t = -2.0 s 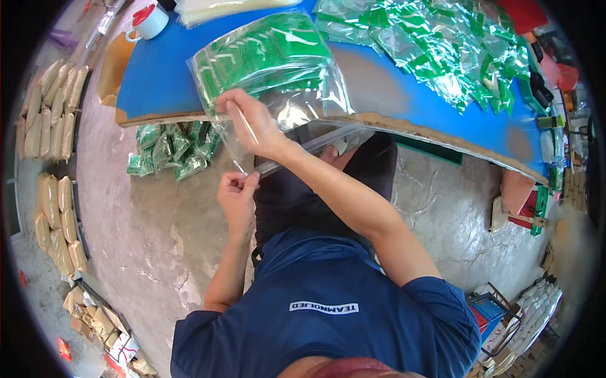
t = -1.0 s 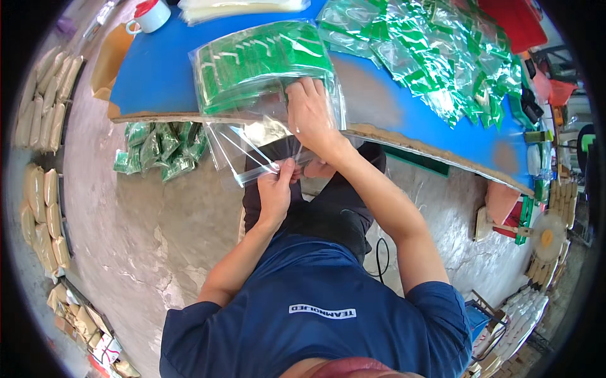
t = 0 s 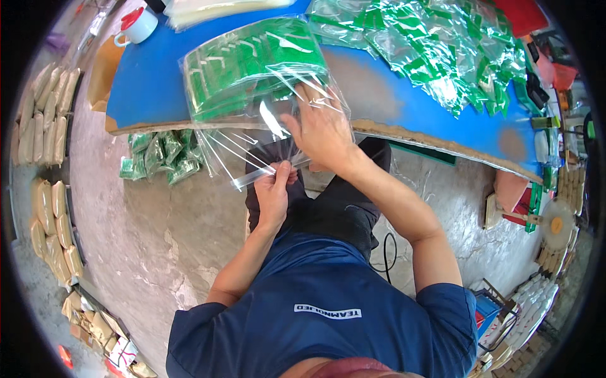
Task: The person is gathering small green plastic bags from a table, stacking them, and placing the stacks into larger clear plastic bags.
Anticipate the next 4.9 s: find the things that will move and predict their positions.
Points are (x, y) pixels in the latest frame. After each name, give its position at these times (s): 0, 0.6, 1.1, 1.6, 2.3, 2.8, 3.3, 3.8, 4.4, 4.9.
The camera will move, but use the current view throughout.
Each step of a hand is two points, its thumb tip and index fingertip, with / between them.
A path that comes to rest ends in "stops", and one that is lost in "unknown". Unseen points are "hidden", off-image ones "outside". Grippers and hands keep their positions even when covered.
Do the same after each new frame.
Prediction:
large clear bag filled with green packets: (258, 76) (261, 78) (264, 88) (265, 85) (294, 79) (305, 83) (302, 84) (305, 36) (297, 37) (312, 51)
left hand: (286, 161)/(294, 170) (287, 164)/(296, 171) (238, 185)/(235, 178) (204, 186)/(205, 177) (260, 66)/(249, 31) (211, 79)/(216, 59) (225, 139)/(228, 134) outside (150, 7)/(160, 4) (192, 7)/(201, 8)
right hand: (289, 115)/(300, 87) (286, 131)/(299, 96) (275, 168)/(270, 151) (241, 196)/(241, 190) (475, 223)/(472, 222) (381, 141)/(382, 129) (374, 144)/(374, 133) outside (424, 3)/(415, 1) (415, 19)/(409, 20)

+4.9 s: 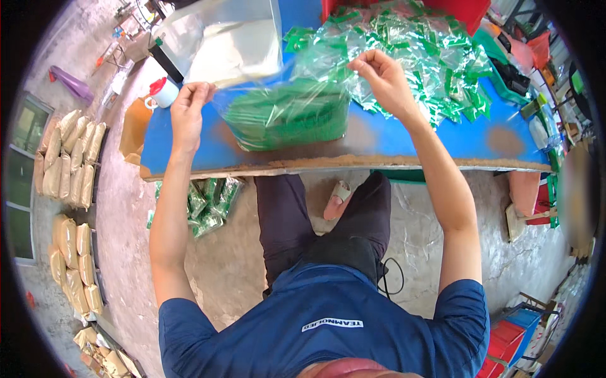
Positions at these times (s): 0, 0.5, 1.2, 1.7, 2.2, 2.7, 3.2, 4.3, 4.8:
large clear bag filled with green packets: (286, 110) (293, 109) (290, 136) (288, 140) (290, 152) (281, 196) (185, 218) hidden hidden
stack of small green plastic bags: hidden hidden hidden hidden hidden hidden hidden (315, 118) (265, 166)
left hand: (201, 86)/(207, 87) (203, 88)/(209, 90) (211, 146)/(218, 154) (210, 128)/(207, 125) (263, 147)/(221, 140) (239, 199)/(256, 190) (188, 243)/(203, 237) (283, 189)/(288, 186) (265, 182)/(266, 177)
right hand: (354, 62)/(353, 64) (366, 64)/(364, 67) (346, 124)/(349, 144) (340, 106)/(348, 102) (310, 117)/(335, 99) (286, 161)/(296, 158) (336, 201)/(336, 197) (314, 128)/(318, 99) (287, 167)/(290, 152)

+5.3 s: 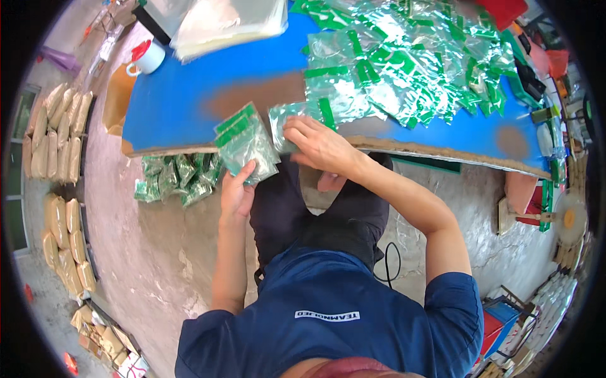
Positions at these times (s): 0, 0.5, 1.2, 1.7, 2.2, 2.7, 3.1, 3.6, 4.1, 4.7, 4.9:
stack of small green plastic bags: (246, 145) (277, 140) (248, 146) (235, 158) (255, 142) (261, 144) (259, 142) (281, 142) (295, 142) (309, 147) (307, 149)
left hand: (251, 162)/(248, 150) (278, 158)/(279, 149) (259, 163)/(257, 149) (249, 177)/(243, 160) (266, 160)/(267, 147) (263, 164)/(264, 148) (262, 162)/(266, 149) (283, 165)/(284, 150) (292, 166)/(293, 148) (297, 174)/(310, 156) (302, 176)/(306, 155)
right hand: (292, 154)/(292, 134) (315, 151)/(307, 132) (278, 144)/(277, 135) (258, 119)/(259, 99) (299, 140)/(293, 121) (303, 133)/(301, 114) (319, 135)/(311, 115) (332, 121)/(330, 106) (331, 139)/(335, 126) (342, 144)/(341, 145) (366, 142)/(369, 130)

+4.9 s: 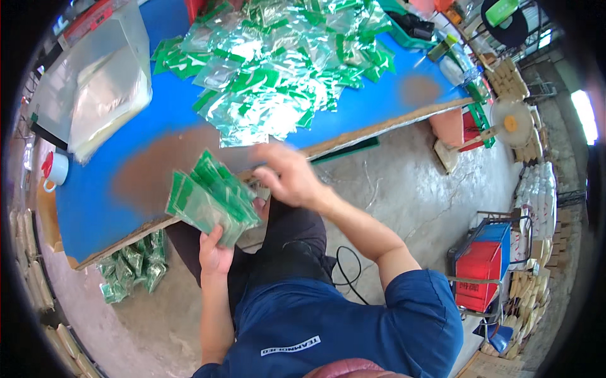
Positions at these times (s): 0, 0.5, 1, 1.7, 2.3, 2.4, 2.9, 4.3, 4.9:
stack of small green plastic bags: (213, 200) (207, 194) (194, 204) (196, 206) (197, 199) (191, 206) (191, 212) (183, 212) (197, 214)
left hand: (218, 227)/(216, 204) (215, 220)/(211, 202) (199, 231)/(195, 211) (201, 227)/(199, 208) (204, 224)/(201, 205) (196, 232)/(194, 212) (194, 238)/(191, 217) (188, 237)/(186, 220) (202, 236)/(198, 218)
right hand: (257, 172)/(257, 158) (241, 150)/(239, 134) (214, 148)/(213, 128) (228, 176)/(226, 152) (215, 128)/(225, 113) (205, 142)/(215, 124) (242, 185)/(244, 159) (197, 103)/(206, 84) (243, 122)/(255, 99)

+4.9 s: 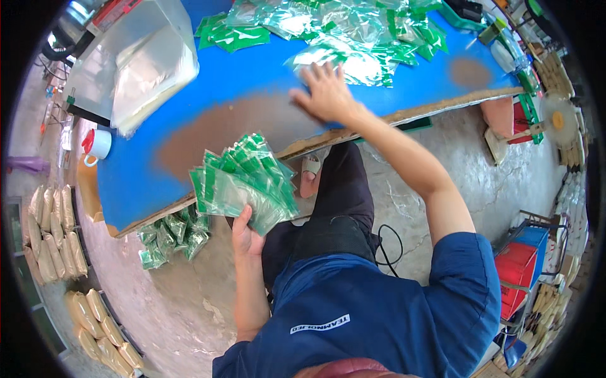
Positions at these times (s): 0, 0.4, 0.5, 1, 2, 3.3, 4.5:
stack of small green plastic bags: (244, 183) (251, 173) (250, 174) (254, 172) (248, 173) (229, 111) (262, 104)
left hand: (249, 205)/(245, 187) (252, 199)/(251, 181) (253, 202)/(252, 182) (260, 195)/(257, 176) (255, 193)/(254, 176) (238, 124)/(194, 97) (267, 133)/(235, 94)
right hand: (297, 92)/(308, 70) (330, 93)/(347, 79) (314, 120)/(324, 107) (310, 104)/(311, 85) (271, 118)/(267, 107) (243, 136)/(248, 89) (268, 129)/(259, 65)

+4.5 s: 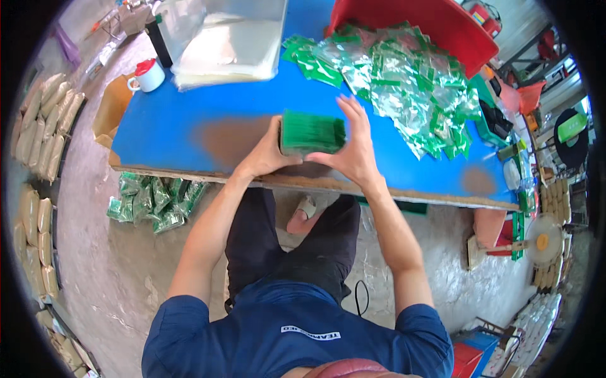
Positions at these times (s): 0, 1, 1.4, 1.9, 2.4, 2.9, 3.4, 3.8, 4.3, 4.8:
stack of small green plastic bags: (311, 135) (307, 160) (342, 159) (357, 172) (347, 167) (341, 163) (288, 147) (289, 162) (274, 157) (283, 174)
large clear plastic bag: hidden hidden hidden (210, 55) (233, 46) (234, 109) (296, 136) (285, 173) (313, 153) (315, 174)
left hand: (299, 160)/(290, 116) (280, 129)/(289, 123) (273, 88)/(269, 87) (225, 67)/(217, 68) (219, 33)/(211, 35) (251, 81)/(237, 86) (340, 190)/(326, 192) (334, 129)/(326, 126) (386, 186)/(392, 177) (246, 132)/(273, 139)
right hand: (308, 156)/(328, 104) (298, 164)/(304, 136) (358, 147)/(348, 139) (378, 160)/(363, 156) (369, 156)/(352, 152) (347, 154)/(344, 147) (295, 129)/(288, 132) (287, 140)/(303, 120) (293, 165)/(281, 147) (296, 133)/(283, 144)

